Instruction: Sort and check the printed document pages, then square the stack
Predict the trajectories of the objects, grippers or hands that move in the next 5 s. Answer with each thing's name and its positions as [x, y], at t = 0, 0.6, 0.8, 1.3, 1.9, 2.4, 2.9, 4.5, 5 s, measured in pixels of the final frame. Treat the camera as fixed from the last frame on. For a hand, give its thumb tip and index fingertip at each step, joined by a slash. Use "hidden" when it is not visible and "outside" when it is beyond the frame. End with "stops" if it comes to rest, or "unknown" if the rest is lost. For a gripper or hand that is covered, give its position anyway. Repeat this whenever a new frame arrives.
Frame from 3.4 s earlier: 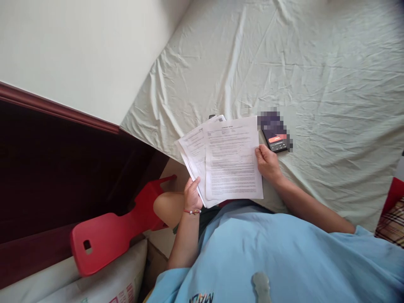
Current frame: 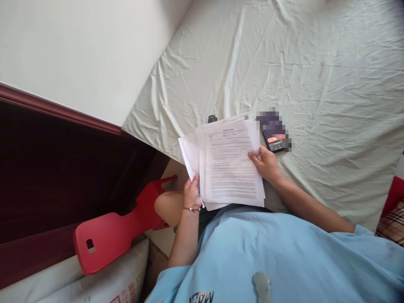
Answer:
stack of printed pages: [227, 163] [229, 167] [231, 168] [233, 166] [237, 165] [238, 166] [240, 165] [214, 113] [210, 158]
blank white sheet: [189, 157] [189, 155] [190, 157] [171, 173] [196, 173] [190, 173] [190, 169] [230, 164] [200, 169]
left hand: [199, 172]/[199, 171] [206, 177]/[204, 174] [202, 173]/[206, 175] [160, 181]/[156, 180] [184, 176]/[182, 174] [181, 180]/[177, 181] [180, 176]/[178, 172] unknown
right hand: [249, 152]/[252, 155] [248, 156]/[247, 151] [247, 157]/[250, 158] [250, 155]/[253, 157] [250, 155]/[256, 158] [249, 156]/[254, 158] [248, 157]/[252, 156] [240, 141]/[238, 137] [235, 152]/[230, 146]

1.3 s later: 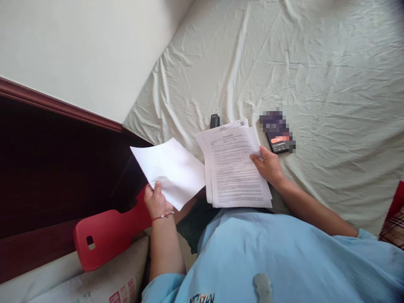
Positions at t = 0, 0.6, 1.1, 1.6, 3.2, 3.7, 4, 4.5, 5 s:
stack of printed pages: [235, 166] [239, 165] [240, 166] [242, 166] [219, 113] [213, 158] [216, 180] [235, 170] [234, 176]
blank white sheet: [172, 172] [198, 172] [192, 172] [191, 168] [233, 165] [203, 170] [219, 170] [235, 170] [234, 176]
left hand: [161, 179]/[157, 179] [185, 176]/[183, 173] [182, 179]/[178, 180] [181, 176]/[179, 171] unknown
right hand: [252, 156]/[256, 158] [253, 156]/[258, 159] [251, 156]/[257, 159] [250, 157]/[254, 157] [245, 141]/[243, 137] [239, 153]/[233, 147] [239, 162]/[232, 154] [245, 155]/[245, 155] unknown

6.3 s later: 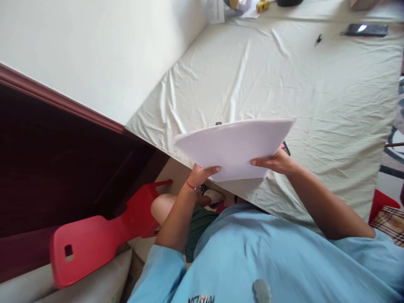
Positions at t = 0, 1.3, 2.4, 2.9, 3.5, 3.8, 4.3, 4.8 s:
stack of printed pages: [236, 149] [245, 181] [247, 185] [248, 186] [244, 187] [242, 180] [243, 176] [242, 176]
blank white sheet: [236, 149] [245, 181] [247, 185] [248, 186] [244, 187] [242, 180] [243, 176] [242, 176]
left hand: [221, 169]/[217, 155] [229, 168]/[231, 166] [226, 176]/[228, 174] [222, 183]/[226, 187] [220, 186]/[224, 185] [218, 180]/[222, 180] [221, 178]/[224, 180] [220, 177]/[224, 180]
right hand: [253, 164]/[249, 154] [237, 142]/[239, 145] [231, 142]/[232, 147] [228, 145]/[229, 150] [227, 146]/[226, 149] [227, 144]/[225, 145] [229, 140]/[228, 142] [229, 143]/[216, 139]

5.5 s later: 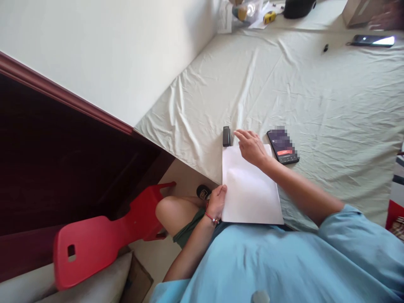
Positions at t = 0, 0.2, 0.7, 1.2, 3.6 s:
blank white sheet: [251, 186] [250, 189] [251, 192] [251, 190] [235, 198]
left hand: [228, 185]/[232, 190] [227, 189]/[232, 192] [234, 201]/[239, 204] [236, 203]/[240, 203] [234, 207]/[231, 203]
right hand: [241, 143]/[233, 135] [247, 150]/[245, 142] [250, 148]/[249, 151] [263, 149]/[263, 154] [268, 177]/[267, 168]

